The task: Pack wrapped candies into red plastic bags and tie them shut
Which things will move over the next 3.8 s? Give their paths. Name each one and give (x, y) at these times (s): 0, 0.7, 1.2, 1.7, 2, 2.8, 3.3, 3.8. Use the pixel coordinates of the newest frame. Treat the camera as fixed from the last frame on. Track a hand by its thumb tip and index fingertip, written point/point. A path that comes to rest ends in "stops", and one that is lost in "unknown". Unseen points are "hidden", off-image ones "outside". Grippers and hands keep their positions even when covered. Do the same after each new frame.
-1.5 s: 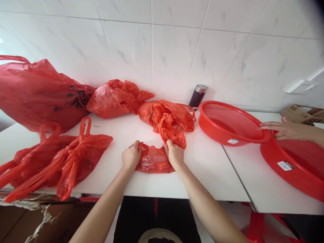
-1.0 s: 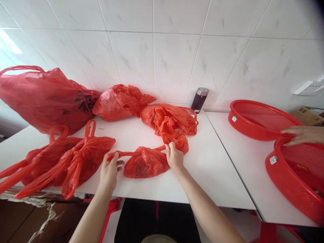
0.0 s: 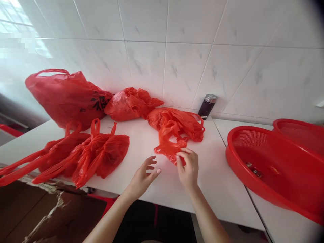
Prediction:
red plastic bag: (170, 145) (170, 175) (170, 155) (171, 169) (173, 157) (176, 175) (184, 176) (183, 175)
left hand: (159, 169)/(158, 159) (163, 164)/(161, 165) (146, 159)/(146, 156) (162, 182)/(167, 179) (148, 154)/(150, 154) (150, 157)/(154, 156) (165, 160)/(166, 151) (165, 168)/(169, 161)
right hand: (179, 156)/(177, 154) (183, 174)/(189, 179) (211, 165)/(212, 159) (194, 171)/(183, 168) (207, 174)/(204, 154) (202, 181)/(195, 173) (202, 201)/(188, 169) (198, 186)/(187, 171)

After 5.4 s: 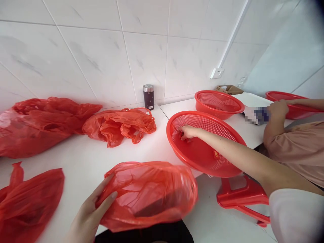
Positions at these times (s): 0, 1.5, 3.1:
red plastic bag: (148, 194) (147, 186) (145, 186)
red and white wrapped candy: (181, 134) (133, 183) (133, 183)
dark red wrapped candy: (186, 138) (149, 183) (149, 183)
left hand: (116, 190)/(114, 174) (120, 193)/(112, 176) (118, 199)/(108, 178)

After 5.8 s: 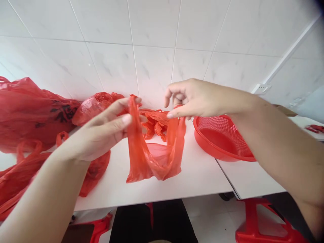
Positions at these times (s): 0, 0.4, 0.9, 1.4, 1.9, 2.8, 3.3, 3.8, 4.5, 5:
red plastic bag: (154, 157) (133, 167) (145, 157) (148, 155) (149, 157) (150, 154) (146, 154) (149, 155) (104, 159) (103, 160)
left hand: (135, 119)/(142, 108) (141, 124)/(139, 138) (134, 143)/(143, 144) (127, 150)/(132, 155) (139, 149)/(140, 149) (141, 150)/(142, 150) (133, 146)/(137, 149) (141, 146)/(140, 137) (110, 152)/(107, 146) (123, 168)/(121, 161)
right hand: (169, 118)/(168, 113) (143, 129)/(147, 126) (148, 130)/(142, 128) (164, 135)/(169, 139) (156, 148)/(157, 146) (161, 147)/(160, 146) (166, 144)/(167, 144) (169, 144)/(170, 138) (163, 146)/(162, 142) (166, 143)/(162, 139)

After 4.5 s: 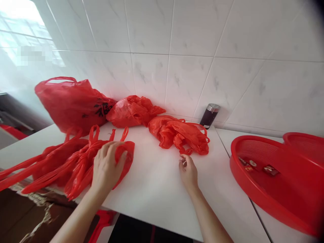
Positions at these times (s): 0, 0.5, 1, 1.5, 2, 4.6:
red plastic bag: (195, 140) (195, 140) (203, 142) (205, 137) (173, 178) hidden
red and white wrapped candy: (271, 171) (271, 171) (271, 171) (271, 171) (271, 171) (258, 150)
dark red wrapped candy: (253, 163) (253, 163) (253, 163) (253, 163) (253, 163) (273, 148)
small orange wrapped candy: (249, 169) (249, 169) (249, 169) (249, 169) (249, 169) (268, 166)
left hand: (128, 154)/(127, 147) (136, 172)/(135, 163) (149, 191)/(152, 184) (158, 195)/(161, 189) (157, 173)/(162, 174) unknown
right hand: (181, 161)/(180, 156) (185, 158)/(181, 152) (198, 155)/(196, 151) (221, 137)/(217, 131) (171, 202)/(165, 194) (255, 153)/(248, 148)

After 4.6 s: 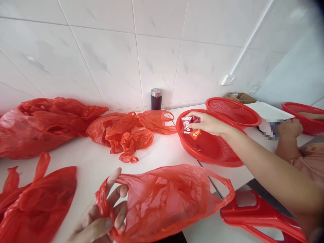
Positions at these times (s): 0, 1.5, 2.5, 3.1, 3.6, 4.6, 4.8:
red plastic bag: hidden (146, 198) (152, 198) (128, 204) (129, 195) (83, 232) outside
red and white wrapped candy: (188, 124) (147, 194) (147, 194) (147, 194) hidden hidden hidden
dark red wrapped candy: (195, 120) (131, 214) (131, 214) (131, 214) hidden hidden hidden
small orange wrapped candy: (196, 134) (157, 189) (157, 189) (157, 189) hidden hidden hidden
red and silver wrapped candy: (198, 148) hidden (191, 134) (128, 203) hidden hidden hidden
right hand: (187, 128)/(183, 124) (172, 178)/(159, 175) (191, 140)/(193, 139) (177, 203)/(171, 193) (190, 130)/(176, 132) (89, 177)/(95, 171) outside/(76, 234)

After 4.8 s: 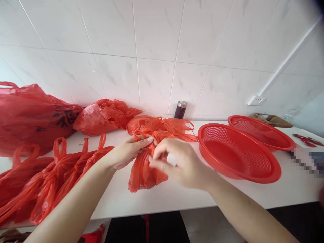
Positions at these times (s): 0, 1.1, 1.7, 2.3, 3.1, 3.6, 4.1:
red plastic bag: (145, 169) (156, 171) (162, 168) (163, 173) (159, 167) (160, 166) (161, 172)
left hand: (154, 139)/(154, 151) (149, 162)/(156, 139) (153, 193)/(162, 176) (151, 162)/(155, 160) (145, 158)/(147, 160) (149, 154)/(151, 150) (157, 163)/(159, 159)
right hand: (155, 156)/(159, 156) (153, 141)/(151, 147) (168, 132)/(168, 138) (170, 155)/(169, 152) (170, 151)/(169, 151) (165, 148)/(167, 154) (167, 148)/(165, 149)

